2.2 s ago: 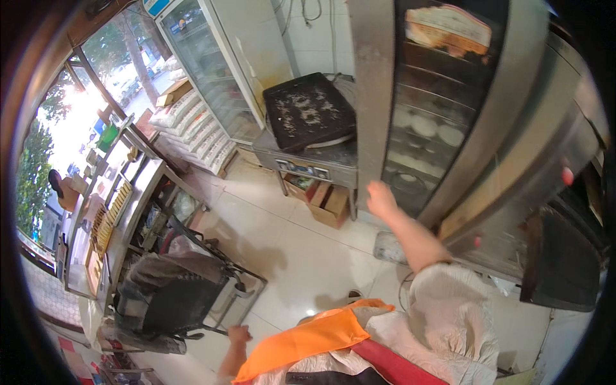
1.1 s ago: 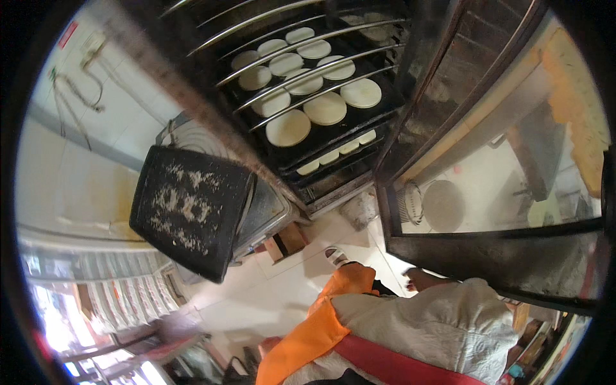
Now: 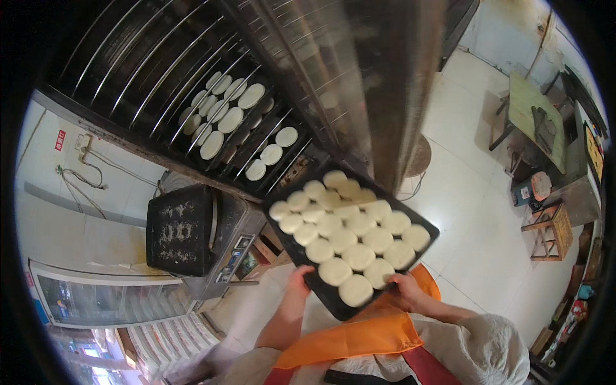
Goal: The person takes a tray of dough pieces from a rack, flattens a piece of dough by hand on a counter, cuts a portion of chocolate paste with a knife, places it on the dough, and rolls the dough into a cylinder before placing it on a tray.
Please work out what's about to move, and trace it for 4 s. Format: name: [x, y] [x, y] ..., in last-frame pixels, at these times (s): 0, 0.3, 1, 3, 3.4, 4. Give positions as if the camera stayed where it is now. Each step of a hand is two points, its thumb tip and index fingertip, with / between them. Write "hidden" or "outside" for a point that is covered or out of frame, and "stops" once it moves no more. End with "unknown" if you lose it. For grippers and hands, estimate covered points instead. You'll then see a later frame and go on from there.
black tray of round dough pieces: [348, 236] [420, 273] [515, 162] hidden hidden hidden
upper oven door: [420, 31] [420, 31] [420, 31] [515, 154] hidden hidden
left hand: [309, 267]/[314, 264] [392, 290]/[392, 288] [520, 205]/[516, 186] [402, 373]/[398, 373] outside/[428, 383] outside
right hand: [387, 277]/[385, 272] [455, 302]/[449, 306] [540, 256]/[538, 248] [571, 206]/[567, 199] [523, 245]/[519, 231] outside

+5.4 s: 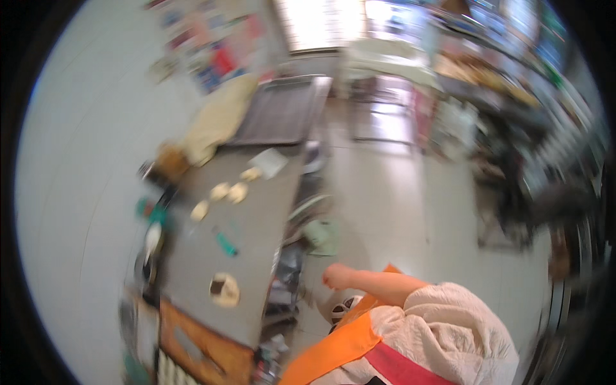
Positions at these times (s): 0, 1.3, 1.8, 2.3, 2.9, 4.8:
left hand: [291, 346]/[290, 348] [532, 268]/[534, 265] [542, 331]/[541, 329] unknown
right hand: [328, 285]/[330, 286] outside outside outside unknown

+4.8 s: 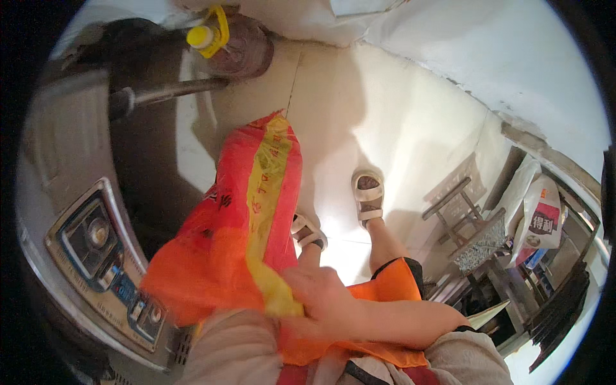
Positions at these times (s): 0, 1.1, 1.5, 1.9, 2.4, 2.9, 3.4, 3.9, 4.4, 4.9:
red and yellow bag: [241, 226] [183, 269] stops
dark packet of chocolate paste: hidden [250, 376] outside outside outside outside outside outside outside outside
left hand: [267, 209]/[259, 203] outside/[226, 375] outside outside outside outside outside outside outside outside
right hand: [280, 317]/[271, 283] [379, 347]/[368, 323] [419, 276]/[419, 260] [377, 205]/[392, 200] outside outside outside outside outside outside

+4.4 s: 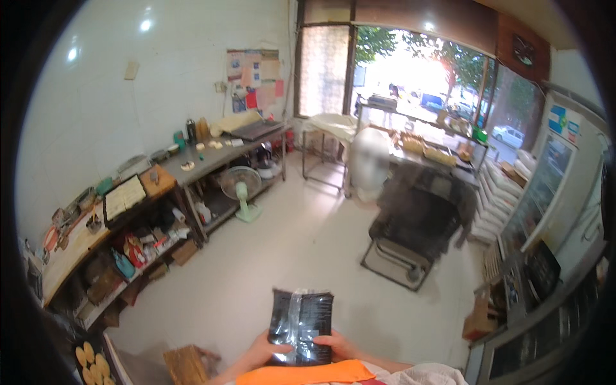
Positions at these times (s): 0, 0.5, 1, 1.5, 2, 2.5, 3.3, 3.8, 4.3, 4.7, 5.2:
dark packet of chocolate paste: [301, 327] [213, 235] [191, 191] [168, 182] stops
teal utility knife: [201, 157] [201, 157] [201, 157] [201, 157] [208, 159] [200, 162] [185, 167] [169, 161] stops
left hand: [292, 347]/[290, 331] [204, 242]/[205, 241] [188, 193]/[187, 198] [165, 183]/[162, 186] [167, 187]/[155, 185] [172, 181]/[161, 182] [167, 178]/[160, 181] [166, 181]/[163, 182] [164, 178]/[163, 179] stops
right hand: [314, 340]/[305, 327] [261, 239]/[261, 244] [293, 248]/[299, 250] [210, 162]/[211, 164] [207, 163]/[211, 160] [164, 174]/[157, 176] [193, 169]/[186, 172] [174, 162]/[170, 163] [170, 164]/[167, 166] [175, 164]/[171, 166] [176, 164]/[172, 165]

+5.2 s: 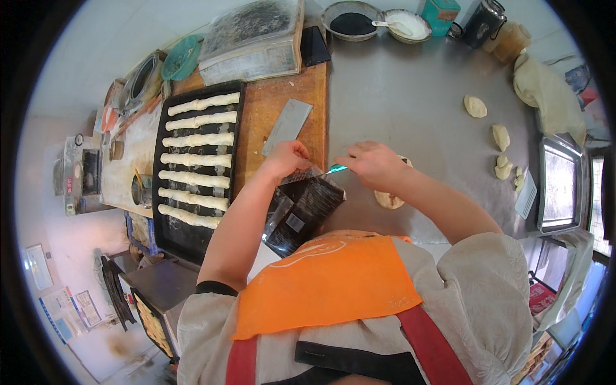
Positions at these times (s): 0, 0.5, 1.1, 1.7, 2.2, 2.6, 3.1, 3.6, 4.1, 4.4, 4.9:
dark packet of chocolate paste: [302, 210] [301, 208] [302, 210] [300, 216] [307, 211] [298, 221] [290, 216] [287, 218] [290, 210] [272, 219] [272, 219]
teal utility knife: [337, 168] [337, 169] [363, 171] [358, 60] stops
clear plastic wrapper piece: hidden hidden hidden hidden [296, 178] [343, 192] [368, 195] [394, 144] [347, 123] [276, 212] [234, 327]
left hand: [310, 167]/[307, 159] [308, 162]/[304, 155] [308, 161]/[304, 156] [284, 202]/[273, 196] [303, 229]/[282, 205] [297, 241]/[274, 220] [280, 226]/[267, 209] [279, 219]/[271, 206] [279, 200]/[259, 188] [285, 288]/[269, 282] [305, 343]/[304, 341]
right hand: [358, 169]/[343, 163] [358, 172]/[349, 166] [375, 173]/[370, 164] [293, 187]/[297, 183] [279, 172]/[283, 165] [347, 183]/[344, 184] [393, 196]/[400, 197] [451, 100]/[459, 114] [389, 67]/[385, 68] [291, 197]/[276, 188] [216, 316]/[214, 314]

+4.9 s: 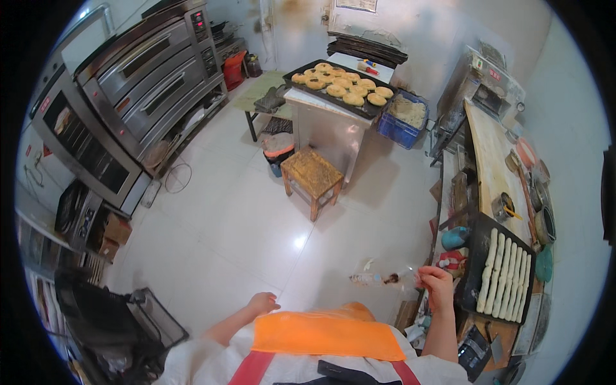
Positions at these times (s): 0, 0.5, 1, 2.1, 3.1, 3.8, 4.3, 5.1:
clear plastic wrapper piece: [387, 278] [316, 163] [276, 138] [265, 139] hidden hidden hidden hidden
left hand: [279, 306]/[274, 298] [201, 257]/[197, 258] [182, 220]/[178, 219] [182, 138]/[181, 142] [191, 137]/[190, 142] [288, 183]/[288, 181] [389, 277]/[397, 278] [475, 323]/[476, 320]
right hand: [424, 277]/[420, 269] [321, 163]/[322, 162] [280, 136]/[283, 138] [259, 143]/[261, 144] [225, 208]/[226, 212] [252, 270]/[250, 275] [222, 313]/[216, 313] outside

